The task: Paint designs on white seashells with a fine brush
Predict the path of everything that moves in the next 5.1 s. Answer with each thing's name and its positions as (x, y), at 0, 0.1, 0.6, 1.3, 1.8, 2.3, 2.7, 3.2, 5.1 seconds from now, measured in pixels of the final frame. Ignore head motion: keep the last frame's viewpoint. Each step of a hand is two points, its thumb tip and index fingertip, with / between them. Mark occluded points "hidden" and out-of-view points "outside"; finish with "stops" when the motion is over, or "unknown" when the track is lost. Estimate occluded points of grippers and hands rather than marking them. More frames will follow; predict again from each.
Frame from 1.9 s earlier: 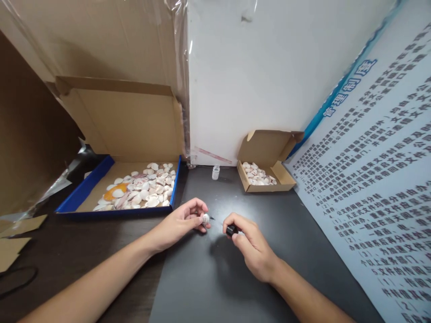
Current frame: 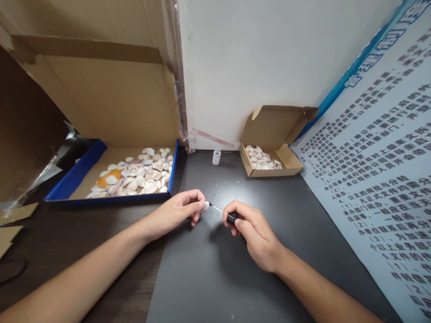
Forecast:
fine brush with black cap handle: (228, 215) (225, 216) (228, 216) (227, 215) (225, 219) (225, 220) (228, 220) (229, 227) (238, 227)
left hand: (210, 203)/(202, 209) (210, 203)/(202, 209) (211, 205)/(203, 210) (209, 204)/(203, 208) (210, 205)/(203, 210) (208, 208)/(202, 212) (207, 208)/(200, 213) (207, 207)/(199, 214) (146, 181)/(141, 186)
right hand: (235, 221)/(224, 225) (234, 222)/(223, 227) (235, 221)/(225, 227) (235, 222)/(224, 227) (232, 225)/(221, 228) (233, 225)/(221, 230) (236, 224)/(223, 231) (234, 229)/(223, 236) (232, 227)/(239, 240)

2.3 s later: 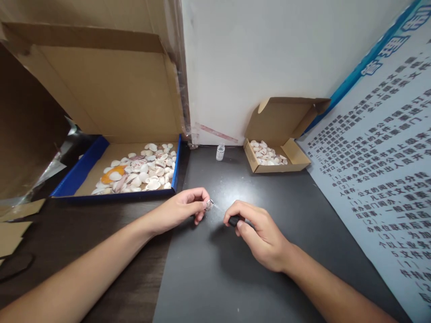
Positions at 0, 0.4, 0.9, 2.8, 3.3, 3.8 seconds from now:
fine brush with black cap handle: (230, 218) (233, 218) (234, 225) (244, 226) stops
left hand: (213, 205)/(206, 209) (211, 206)/(204, 211) (212, 205)/(203, 211) (149, 179)/(144, 184) (141, 181)/(146, 180) (139, 177)/(144, 178)
right hand: (239, 222)/(226, 228) (241, 222)/(229, 229) (240, 227)/(228, 234) (238, 226)/(245, 239) (236, 223)/(244, 235) (236, 223)/(244, 235)

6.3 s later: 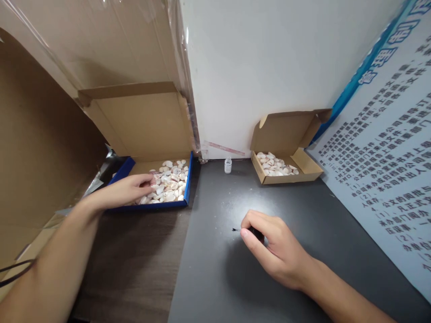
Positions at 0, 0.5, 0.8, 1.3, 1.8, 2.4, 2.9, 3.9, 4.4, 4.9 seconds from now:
fine brush with black cap handle: (252, 232) (252, 232) (261, 215) (262, 213) (261, 209) (239, 146) (234, 144) (235, 142) (235, 142) (234, 146)
right hand: (243, 230)/(251, 245) (242, 231)/(250, 244) (252, 212)/(258, 225) (252, 207)/(258, 220) (252, 205)/(258, 216) (235, 136)/(245, 145) (228, 141)/(234, 149) (229, 138)/(235, 146) (230, 138)/(235, 145) (228, 142)/(233, 149)

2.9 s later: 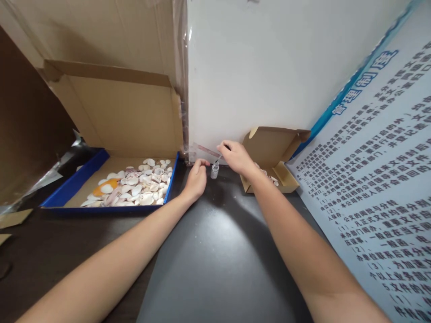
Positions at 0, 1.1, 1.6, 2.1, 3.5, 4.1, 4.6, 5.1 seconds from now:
fine brush with black cap handle: (224, 151) (225, 148) (225, 148) (224, 152) (216, 159) (222, 154) stops
left hand: (206, 169)/(209, 167) (202, 166)/(198, 176) unknown
right hand: (218, 146)/(223, 155) (219, 143)/(225, 152) (220, 144)/(225, 152) (218, 148)/(222, 155) (214, 159)/(212, 161) (218, 153)/(216, 157) stops

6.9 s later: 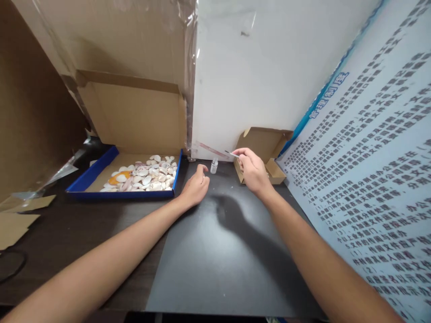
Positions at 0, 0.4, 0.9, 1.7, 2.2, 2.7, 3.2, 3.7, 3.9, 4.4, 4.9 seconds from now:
fine brush with black cap handle: (235, 155) (232, 188) (229, 196) (227, 200) (226, 200) (225, 201) (226, 201) (226, 200) (226, 199) (231, 196) (226, 199)
left hand: (204, 179)/(208, 172) (210, 193)/(208, 192) (212, 194)/(212, 192) (214, 198)/(210, 199) (214, 199)/(209, 200) (213, 199)/(208, 200) (212, 197)/(207, 199) (213, 192)/(207, 200) (211, 190)/(202, 202) (214, 189)/(206, 200) (212, 191)/(208, 194)
right hand: (240, 157)/(231, 158) (228, 187)/(227, 190) (224, 194)/(222, 198) (221, 199)/(219, 203) (220, 199)/(217, 203) (219, 201)/(217, 204) (219, 199)/(218, 205) (221, 200)/(218, 204) (222, 199)/(220, 201) (227, 195)/(222, 196) (221, 198)/(217, 201)

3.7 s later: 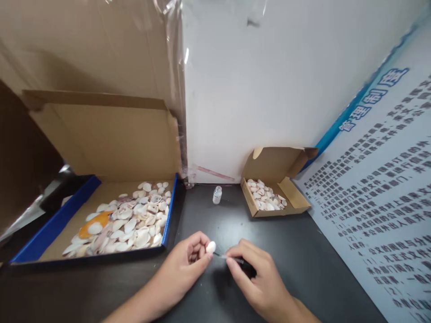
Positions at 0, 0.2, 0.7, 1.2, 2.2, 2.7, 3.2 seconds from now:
fine brush with black cap handle: (237, 261) (238, 258) (244, 256) (238, 261) (249, 243) (243, 248) (244, 252)
small smooth white seashell: (211, 247) (209, 244) (212, 245) (210, 244) (219, 237) stops
left hand: (218, 250)/(210, 257) (215, 246)/(204, 258) (219, 247)/(209, 258) (217, 253)/(211, 250) (222, 242)/(216, 244) stops
right hand: (230, 261)/(226, 267) (232, 258)/(228, 261) (238, 254)/(231, 255) (231, 261)/(224, 261) (239, 243)/(234, 244) (236, 249)/(231, 251) (237, 247)/(233, 254)

